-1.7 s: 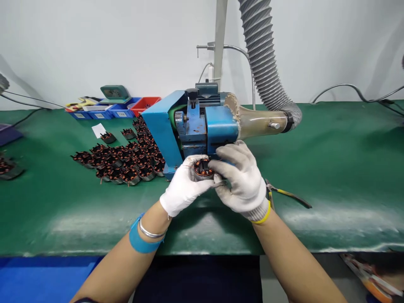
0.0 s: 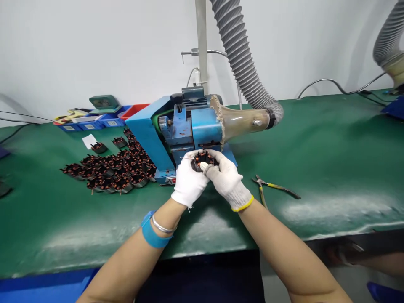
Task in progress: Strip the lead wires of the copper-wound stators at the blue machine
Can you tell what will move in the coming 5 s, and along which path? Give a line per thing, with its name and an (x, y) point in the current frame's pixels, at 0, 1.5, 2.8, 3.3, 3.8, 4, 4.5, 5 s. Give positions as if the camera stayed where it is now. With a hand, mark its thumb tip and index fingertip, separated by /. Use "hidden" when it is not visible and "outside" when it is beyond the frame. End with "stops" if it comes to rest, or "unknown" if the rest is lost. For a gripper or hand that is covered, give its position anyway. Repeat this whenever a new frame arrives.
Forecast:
copper-wound black stator: (203, 162) (85, 239) hidden hidden hidden hidden hidden hidden
copper-wound black stator: hidden hidden (99, 236) (195, 170) (210, 154) (209, 157) (192, 175) (190, 180)
left hand: (216, 169)/(202, 152) (100, 234)/(79, 228) (122, 235)/(105, 223) (202, 181)/(188, 159) (213, 164)/(204, 149) (214, 164)/(204, 149) (204, 182)/(192, 159) (206, 188)/(195, 170)
right hand: (200, 164)/(203, 151) (186, 211)/(182, 193) (176, 225)/(175, 213) (188, 185)/(197, 159) (203, 158)/(210, 147) (203, 160)/(211, 147) (191, 189)/(193, 162) (218, 150)/(214, 164)

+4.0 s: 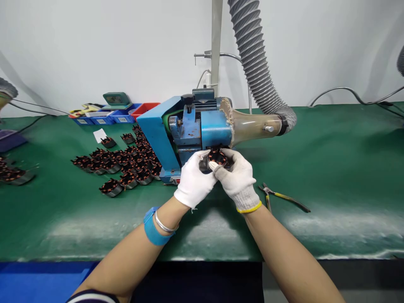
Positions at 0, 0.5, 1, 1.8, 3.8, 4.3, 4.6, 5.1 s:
copper-wound black stator: (217, 160) (198, 176) (195, 182) (214, 162) (197, 178) stops
left hand: (221, 168)/(212, 151) (209, 185)/(199, 160) (212, 192)/(201, 171) (215, 169)/(210, 152) (210, 189)/(204, 165) unknown
right hand: (211, 162)/(219, 150) (196, 191)/(200, 163) (227, 153)/(222, 167) (207, 165)/(211, 151) (200, 189)/(187, 172) unknown

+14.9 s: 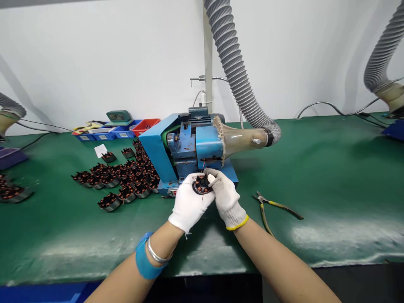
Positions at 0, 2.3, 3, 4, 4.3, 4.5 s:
copper-wound black stator: (110, 202) (110, 202) (179, 200) (209, 169) (198, 186) (192, 189)
left hand: (216, 189)/(207, 175) (121, 224)/(105, 206) (184, 208)/(169, 197) (210, 178)/(202, 160) (206, 198)/(198, 170) (199, 214)/(195, 174)

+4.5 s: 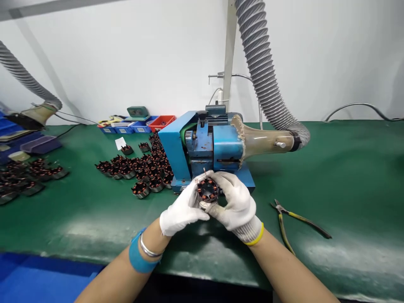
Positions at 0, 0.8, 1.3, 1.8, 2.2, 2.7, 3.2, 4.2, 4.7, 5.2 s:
copper-wound black stator: (208, 190) (199, 192) (204, 195) (208, 201) (218, 189) (231, 175) (231, 174) (202, 187) (203, 187) (205, 191)
left hand: (215, 218)/(211, 175) (202, 205)/(205, 179) (198, 206)/(207, 184) (205, 209)/(211, 189) (220, 201)/(212, 179) (235, 185)/(224, 166) (236, 182)/(227, 164) (213, 196)/(203, 175) (212, 198)/(202, 176) (212, 203)/(204, 181)
right hand: (203, 204)/(209, 177) (209, 202)/(202, 185) (218, 192)/(215, 192) (216, 183)/(216, 188) (210, 192)/(217, 176) (224, 177)/(225, 165) (228, 175)/(228, 164) (214, 198)/(211, 176) (213, 193)/(213, 178) (216, 201)/(214, 188)

